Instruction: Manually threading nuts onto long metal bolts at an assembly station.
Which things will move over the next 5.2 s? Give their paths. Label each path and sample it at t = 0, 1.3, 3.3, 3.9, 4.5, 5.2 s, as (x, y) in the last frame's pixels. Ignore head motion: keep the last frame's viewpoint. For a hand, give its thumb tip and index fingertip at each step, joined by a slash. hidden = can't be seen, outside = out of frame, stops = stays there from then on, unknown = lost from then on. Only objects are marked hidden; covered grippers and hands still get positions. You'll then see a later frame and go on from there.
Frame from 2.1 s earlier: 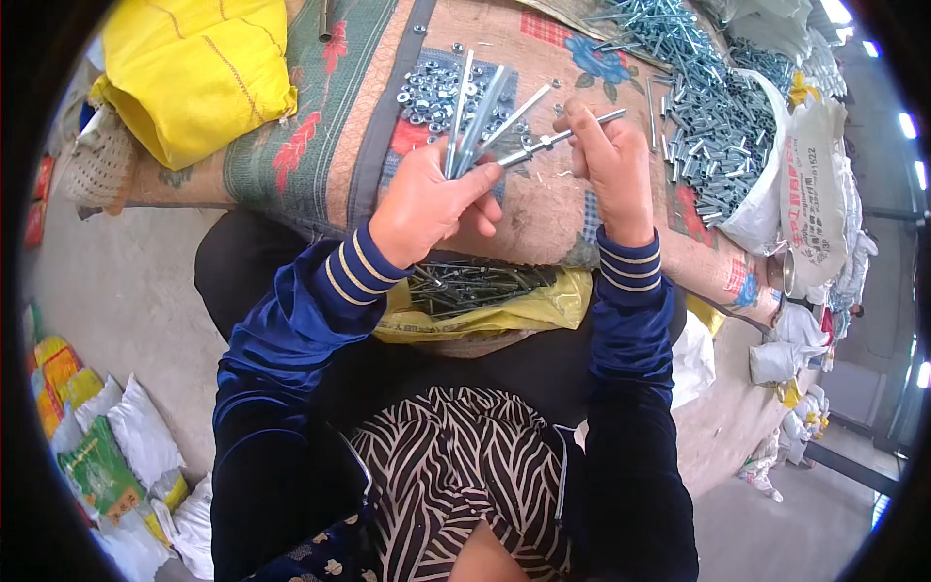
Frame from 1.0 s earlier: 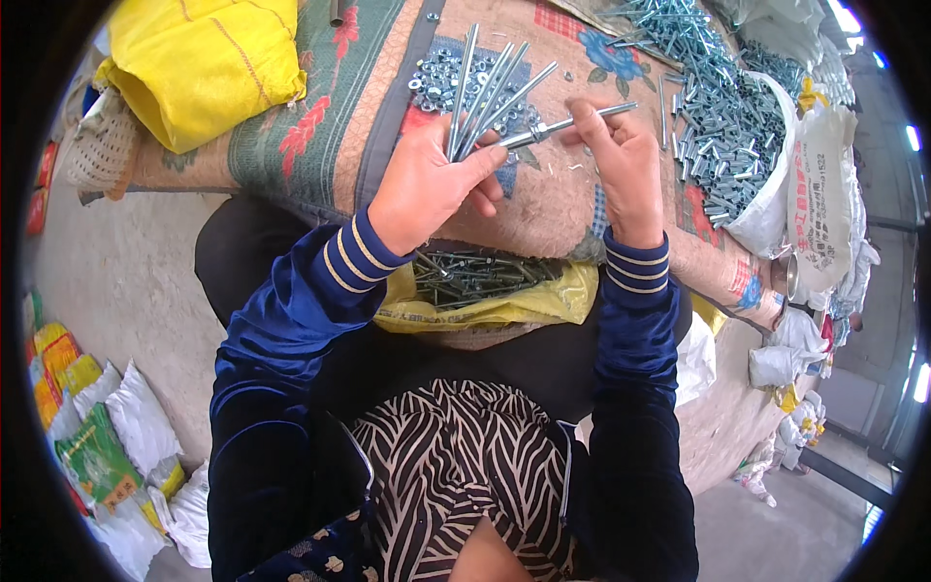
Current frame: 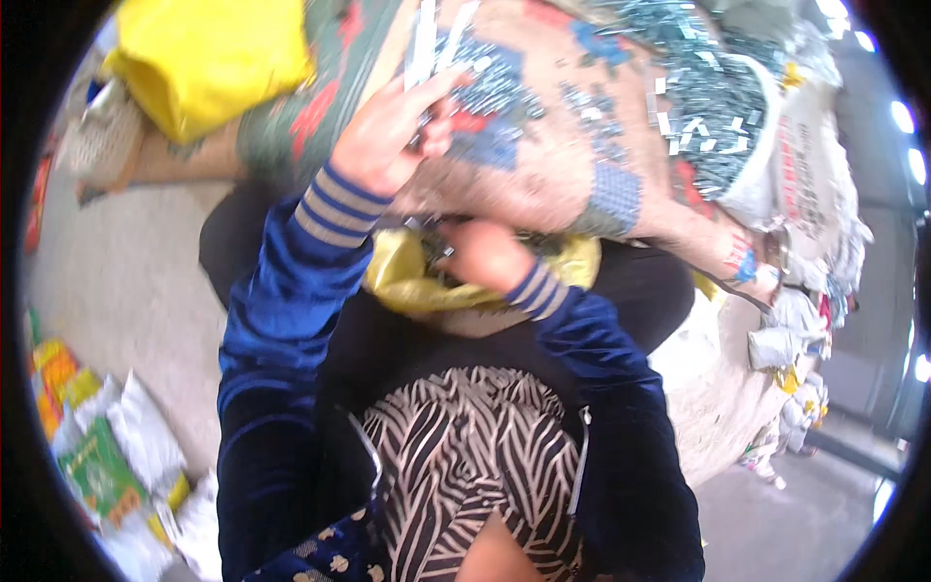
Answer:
bunch of long metal bolts: (433, 51) (504, 106) (476, 80) (449, 68) (482, 84) (493, 88)
long metal bolt: hidden (551, 118) (532, 98) (519, 70) (541, 105) (573, 102)
short metal sleeve: hidden (636, 93) hidden hidden hidden (533, 123)
small metal nut: hidden hidden hidden hidden (594, 79) (561, 108)
flat metal washer: hidden hidden (575, 69) (520, 70) hidden hidden
left hand: (449, 76)/(470, 80) (523, 136)/(528, 145) (505, 109)/(504, 120) (490, 94)/(494, 102) (517, 118)/(515, 123) (515, 119)/(511, 132)
right hand: (447, 254)/(455, 243) (650, 94)/(644, 87) (587, 71)/(583, 64) (543, 100)/(546, 88) (605, 86)/(600, 74) (573, 87)/(552, 88)

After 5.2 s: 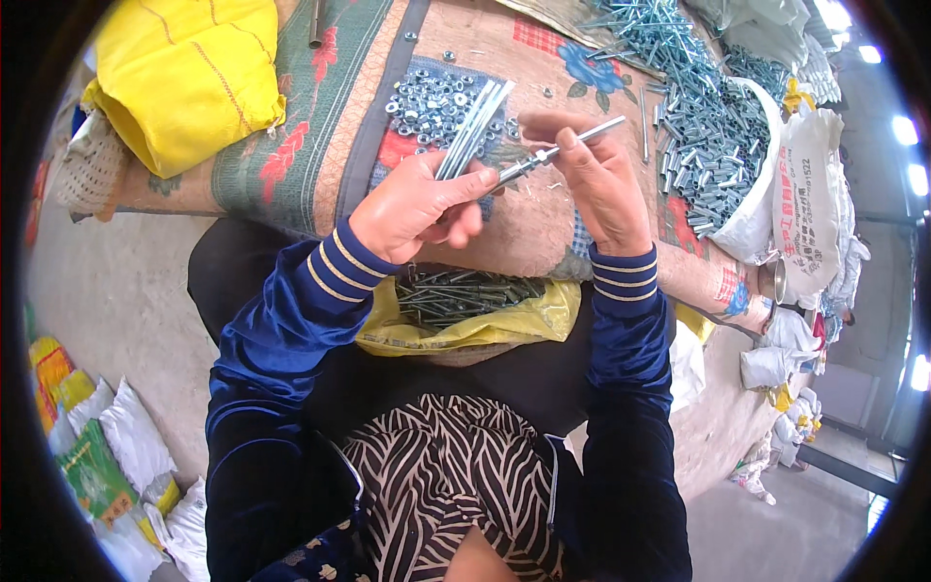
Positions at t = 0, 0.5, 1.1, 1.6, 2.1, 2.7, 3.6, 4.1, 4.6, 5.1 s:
bunch of long metal bolts: (470, 134) (463, 121) (488, 146) (453, 133) (458, 130) (458, 137) (495, 211) (481, 187) (470, 170) (458, 158)
long metal bolt: (643, 127) (643, 127) (643, 127) hidden hidden (652, 145) (548, 252) (521, 199) (517, 196) (516, 189)
short metal sleeve: (512, 173) (498, 160) (506, 172) hidden hidden hidden hidden hidden hidden hidden
short metal sleeve: hidden hidden hidden hidden hidden hidden (618, 127) (618, 122) (588, 132) (514, 187)
small metal nut: (543, 156) (524, 149) hidden hidden hidden hidden hidden hidden hidden hidden
left hand: (492, 170)/(489, 181) (489, 163)/(483, 163) (491, 181)/(486, 184) (472, 148)/(492, 164) (473, 152)/(496, 157) (481, 172)/(500, 182) (507, 217)/(531, 247) (501, 220)/(515, 224) (495, 224)/(494, 218) (492, 187)/(495, 189)
right hand: (556, 133)/(535, 133) (547, 131)/(545, 144) (522, 163)/(518, 150) (632, 134)/(641, 121) (659, 129)/(667, 137) (665, 188)/(666, 196) (640, 226)/(642, 213) (611, 131)/(606, 103) (603, 135)/(593, 116) (531, 175)/(527, 167)

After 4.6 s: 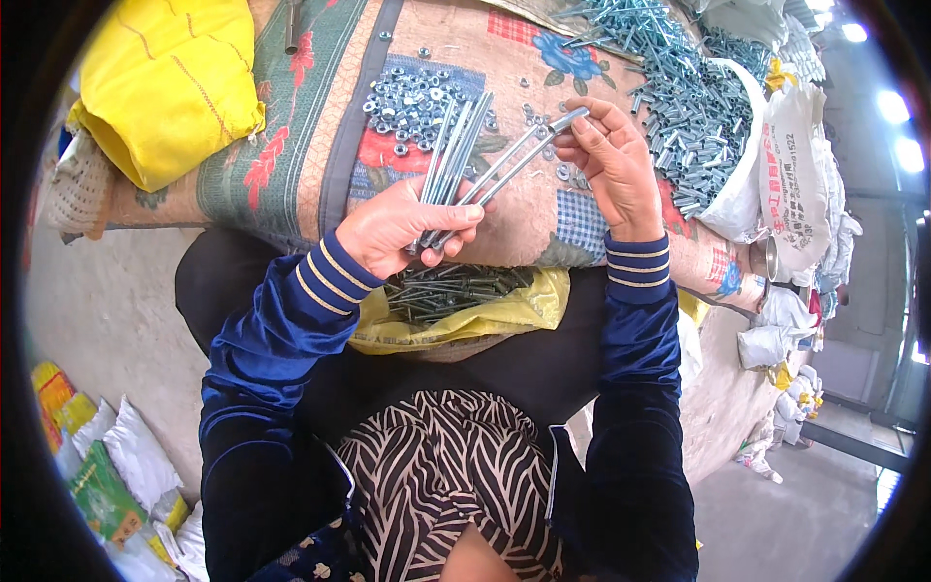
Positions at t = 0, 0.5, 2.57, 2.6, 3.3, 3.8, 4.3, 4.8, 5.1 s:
bunch of long metal bolts: (451, 163) (439, 152) (395, 120) (394, 121) (408, 126) (415, 131) (412, 122) (432, 131) (433, 130)
long metal bolt: (498, 185) (498, 179) (436, 132) (434, 134) (452, 152) (464, 155) (480, 171) (516, 152) (511, 153)
short metal sleeve: (569, 119) (496, 177) hidden hidden hidden hidden (429, 196) (480, 171) (476, 171)
small metal nut: hidden hidden hidden hidden hidden (537, 108) (459, 176) (512, 151) (496, 158)
flat metal washer: hidden hidden (533, 116) (532, 117) (495, 112) hidden hidden hidden (490, 163)
left hand: (478, 215)/(478, 209) (474, 179)/(477, 181) (434, 148)/(436, 149) (433, 148)/(437, 150) (453, 169)/(451, 165) (450, 173)/(447, 167) (444, 151)/(449, 162) (462, 181)/(460, 179) (462, 181)/(460, 173)
right hand: (583, 122)/(572, 104) (513, 165)/(509, 158) (538, 126)/(545, 113) (537, 127)/(546, 116) (518, 111)/(521, 89) (553, 113)/(547, 98) (477, 168)/(475, 160) (537, 124)/(517, 134) (524, 134)/(523, 144)

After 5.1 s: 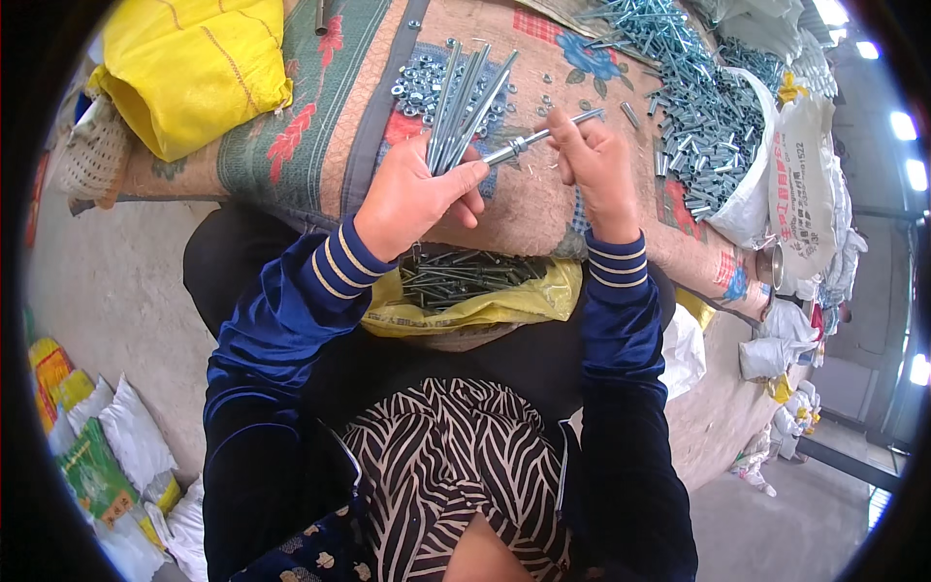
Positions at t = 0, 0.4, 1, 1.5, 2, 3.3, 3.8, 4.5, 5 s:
bunch of long metal bolts: (460, 113) (463, 112) (461, 134) (476, 148) (476, 138) (450, 113) (432, 96) (383, 69) (438, 107)
long metal bolt: hidden hidden hidden (512, 158) (519, 165) (503, 132) (500, 118) (439, 71) (501, 127)
short metal sleeve: (630, 115) (630, 115) (621, 103) (579, 122) (563, 141) hidden hidden hidden hidden
small metal nut: hidden hidden hidden hidden hidden hidden hidden (510, 106) (559, 98)
flat metal washer: hidden hidden hidden hidden hidden (551, 106) (530, 91) hidden hidden
left hand: (486, 164)/(483, 157) (488, 165)/(484, 162) (476, 164)/(488, 167) (493, 193)/(500, 192) (498, 194)/(490, 201) (471, 160)/(473, 160) (471, 135)/(474, 141) (419, 97)/(423, 94) (463, 155)/(463, 153)
right hand: (545, 125)/(543, 135) (534, 135)/(525, 133) (617, 115)/(625, 94) (588, 132)/(577, 112) (569, 149)/(556, 136) (569, 100)/(566, 98) (570, 95)/(566, 67) (516, 120)/(516, 105) (569, 96)/(563, 90)

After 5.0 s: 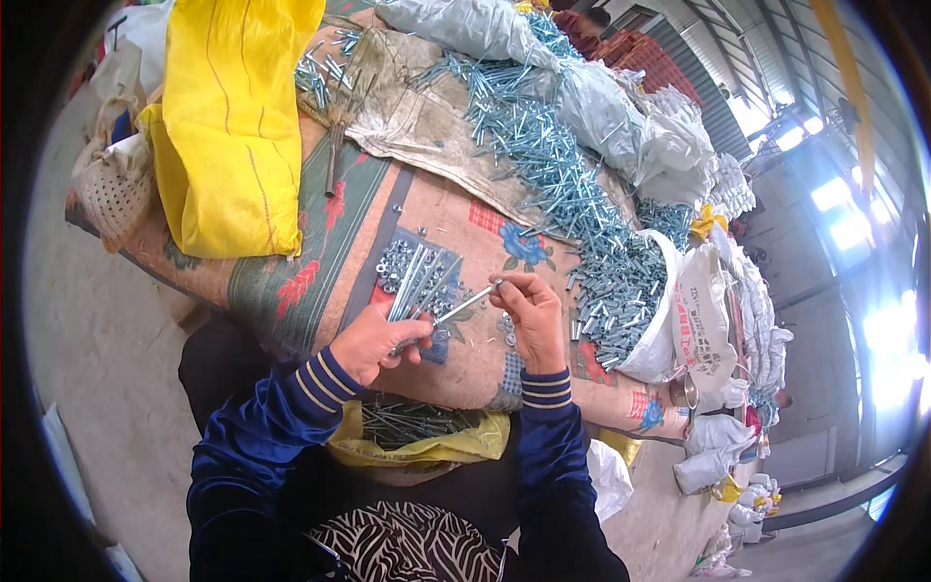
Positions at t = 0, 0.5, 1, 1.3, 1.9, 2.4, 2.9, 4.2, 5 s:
bunch of long metal bolts: (415, 288) (425, 290) (423, 292) (436, 307) (444, 306) (442, 300) (448, 312) (436, 307) (402, 284)
long metal bolt: (458, 308) (467, 314) (472, 323) (494, 318) (485, 316) (483, 314) (484, 319) hidden hidden
long metal bolt: hidden hidden hidden hidden hidden hidden hidden (461, 326) (445, 281)
small metal nut: (499, 285) (506, 292) (493, 311) (485, 323) (478, 318) (473, 317) hidden hidden hidden
left hand: (430, 328)/(429, 325) (438, 330)/(438, 325) (438, 314)/(439, 317) (449, 343)/(444, 353) (447, 340)/(445, 328) (444, 337)/(439, 328) (447, 344)/(438, 338) (439, 333)/(449, 334) (421, 301)/(424, 309)
right hand: (506, 285)/(503, 279) (512, 298)/(517, 290) (458, 325)/(458, 321) (489, 311)/(480, 310) (499, 303)/(491, 296) (494, 303)/(485, 295) (473, 320)/(469, 315) (511, 308)/(508, 288) (517, 313)/(518, 307)

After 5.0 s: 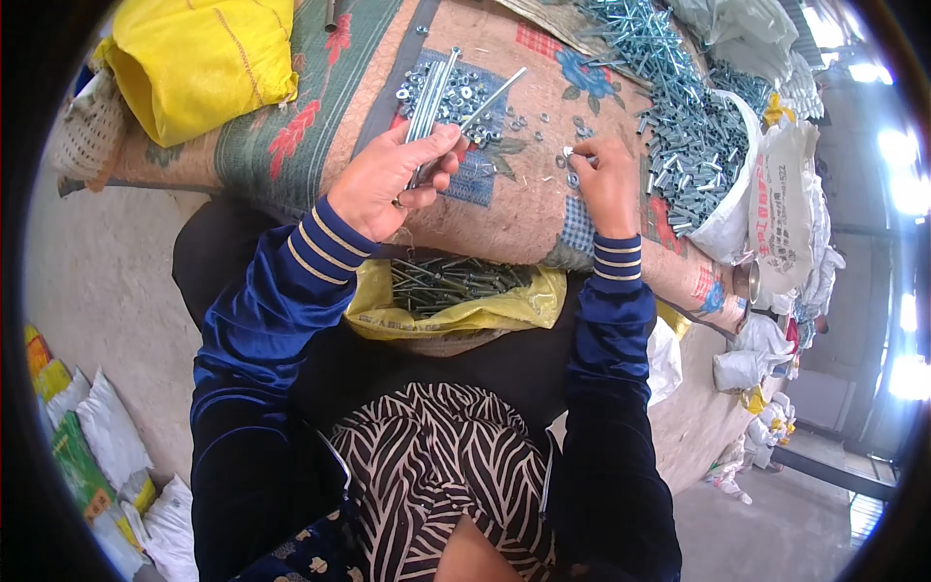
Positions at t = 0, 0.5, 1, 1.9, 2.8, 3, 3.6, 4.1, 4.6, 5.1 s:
bunch of long metal bolts: (428, 113) (437, 110) (457, 131) (456, 138) (467, 139) (469, 127) (471, 133) (477, 137) (457, 123) (477, 138)
long metal bolt: (486, 106) (491, 116) (502, 149) (510, 156) (537, 160) (544, 150) (538, 151) (548, 160) (518, 217) hidden
short metal sleeve: hidden hidden hidden hidden (502, 172) (499, 162) (494, 164) (498, 170) (500, 242) hidden
small metal nut: hidden hidden (552, 124) (553, 130) (527, 164) (527, 154) (522, 155) (523, 162) hidden hidden
flat metal washer: (569, 151) hidden hidden hidden hidden hidden (511, 159) hidden hidden hidden
left hand: (454, 132)/(458, 143) (459, 145)/(455, 147) (475, 170)/(471, 172) (474, 179)/(470, 178) (481, 181)/(479, 179) (477, 172)/(474, 166) (482, 173)/(477, 165) (484, 180)/(478, 179) (465, 151)/(465, 164) (475, 166)/(486, 172)
right hand: (579, 157)/(580, 150) (543, 140)/(550, 134) (564, 130)/(562, 113) (565, 134)/(561, 127) (550, 154)/(540, 151) (571, 126)/(549, 117) (550, 133)/(538, 130) (522, 162)/(513, 153) (546, 193)/(542, 177) (629, 126)/(623, 116)

